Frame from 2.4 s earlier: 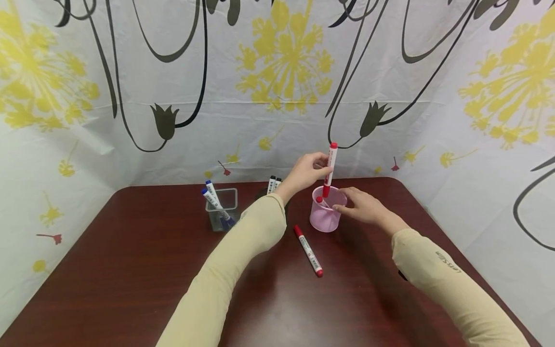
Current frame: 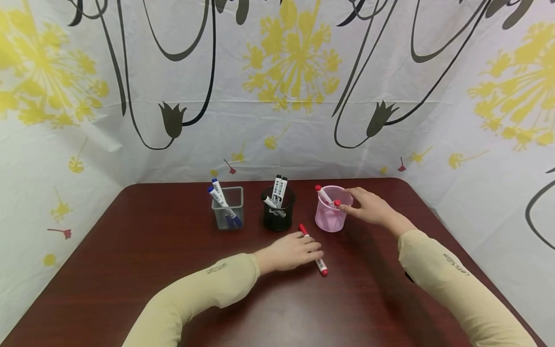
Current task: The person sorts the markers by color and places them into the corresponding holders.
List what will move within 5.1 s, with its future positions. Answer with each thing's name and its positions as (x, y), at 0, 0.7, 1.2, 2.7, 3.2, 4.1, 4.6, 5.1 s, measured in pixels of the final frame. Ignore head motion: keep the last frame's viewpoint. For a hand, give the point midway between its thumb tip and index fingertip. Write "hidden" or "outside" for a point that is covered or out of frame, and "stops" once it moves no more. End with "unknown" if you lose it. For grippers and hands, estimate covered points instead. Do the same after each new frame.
white marker with red cap: (314, 250) (311, 251) (308, 253) (328, 269) (331, 245) (336, 183) (336, 166) (340, 163)
left hand: (321, 256) (317, 256) (315, 258) (332, 273) (340, 242) (344, 179) (346, 161) (349, 158)

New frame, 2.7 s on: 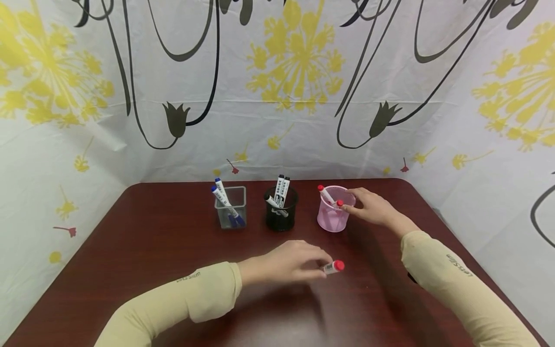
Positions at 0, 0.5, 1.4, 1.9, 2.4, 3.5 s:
white marker with red cap: (330, 269) (334, 244) (338, 183) (339, 166) (343, 163) (335, 191)
left hand: (334, 272) (343, 242) (347, 179) (348, 161) (352, 158) (351, 165)

